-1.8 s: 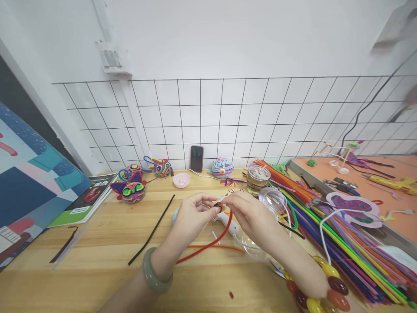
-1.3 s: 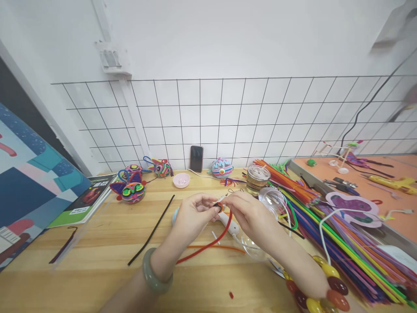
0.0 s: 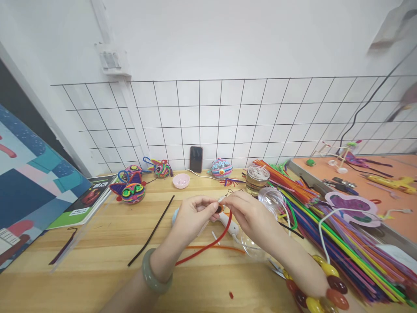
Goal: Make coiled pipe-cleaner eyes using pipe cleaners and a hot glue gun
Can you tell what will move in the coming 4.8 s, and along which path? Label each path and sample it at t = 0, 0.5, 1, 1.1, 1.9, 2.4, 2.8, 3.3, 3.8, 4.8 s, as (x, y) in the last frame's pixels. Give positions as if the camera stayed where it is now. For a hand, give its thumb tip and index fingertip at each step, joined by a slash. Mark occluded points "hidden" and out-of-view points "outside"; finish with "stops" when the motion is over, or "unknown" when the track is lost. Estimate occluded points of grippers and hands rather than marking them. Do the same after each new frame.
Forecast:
left hand: (224, 203)/(221, 204) (222, 203)/(220, 205) (221, 204)/(220, 207) (220, 201)/(219, 205) (221, 202)/(212, 191) (220, 202)/(209, 189) stops

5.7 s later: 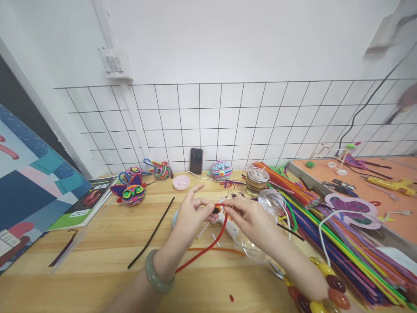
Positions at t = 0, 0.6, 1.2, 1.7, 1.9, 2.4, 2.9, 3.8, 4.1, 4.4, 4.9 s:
left hand: (216, 203)/(203, 186) (217, 202)/(204, 186) (220, 203)/(205, 186) (220, 202)/(205, 187) (219, 202)/(205, 188) (218, 201)/(205, 189) (217, 201)/(204, 189) (218, 203)/(206, 191) (219, 204)/(208, 190) (219, 201)/(209, 189) (221, 201)/(217, 194)
right hand: (227, 209)/(219, 208) (227, 206)/(221, 210) (228, 207)/(222, 207) (227, 207)/(221, 208) (227, 208)/(220, 208) (227, 206)/(220, 209) (225, 204)/(218, 208) (222, 207)/(224, 221) (223, 207)/(230, 222) stops

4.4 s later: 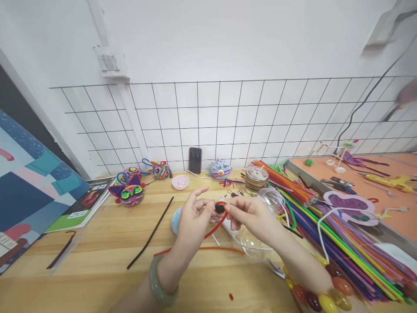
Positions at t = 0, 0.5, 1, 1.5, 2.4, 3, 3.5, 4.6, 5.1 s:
left hand: (218, 201)/(208, 189) (220, 201)/(216, 193) (226, 208)/(225, 214) (220, 203)/(221, 207) (219, 201)/(220, 207) (224, 205)/(230, 212) (229, 211)/(227, 214) (225, 209)/(225, 214) (226, 209)/(225, 214)
right hand: (223, 205)/(231, 220) (225, 207)/(230, 221) (225, 209)/(228, 221) (223, 207)/(225, 218) (220, 208)/(223, 219) (228, 210)/(232, 220) (228, 206)/(232, 215) (226, 207)/(226, 214) (225, 209)/(231, 219)

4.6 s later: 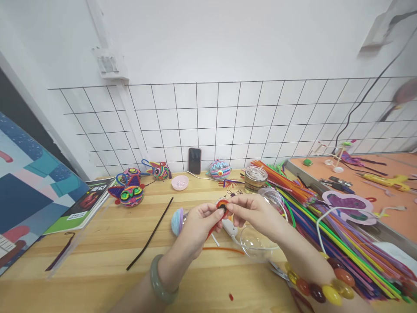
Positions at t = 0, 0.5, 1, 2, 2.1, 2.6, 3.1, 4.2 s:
left hand: (225, 210)/(225, 214) (225, 210)/(225, 214) (225, 209)/(224, 213) (227, 216)/(228, 220) (227, 216)/(228, 221) (228, 215)/(228, 219) (222, 208)/(229, 217) (228, 215)/(229, 222)
right hand: (226, 207)/(225, 214) (225, 210)/(231, 219) (227, 204)/(234, 220) (227, 210)/(231, 221) (227, 211)/(231, 221) (227, 214)/(231, 222) (227, 214)/(233, 223) (227, 216)/(236, 225)

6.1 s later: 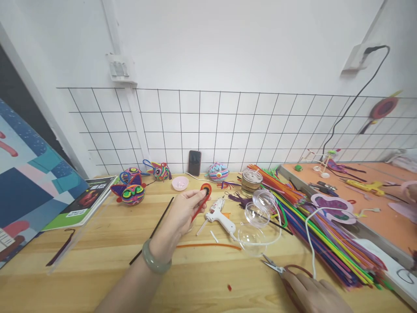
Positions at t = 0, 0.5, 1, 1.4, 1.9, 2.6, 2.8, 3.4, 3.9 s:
black and orange pipe-cleaner coil with red tail: (206, 190) (207, 190) (206, 190) (206, 190) (222, 207) (235, 228) (239, 232) stops
red-handled scissors: hidden hidden (281, 283) (276, 275) (274, 253) (265, 252) stops
left hand: (207, 192)/(209, 196) (209, 192)/(209, 196) (209, 192)/(209, 197) (210, 193)/(209, 198) (224, 207)/(224, 217) (237, 228)/(234, 240) (239, 231)/(237, 243) (241, 232)/(239, 244) (243, 233)/(241, 245)

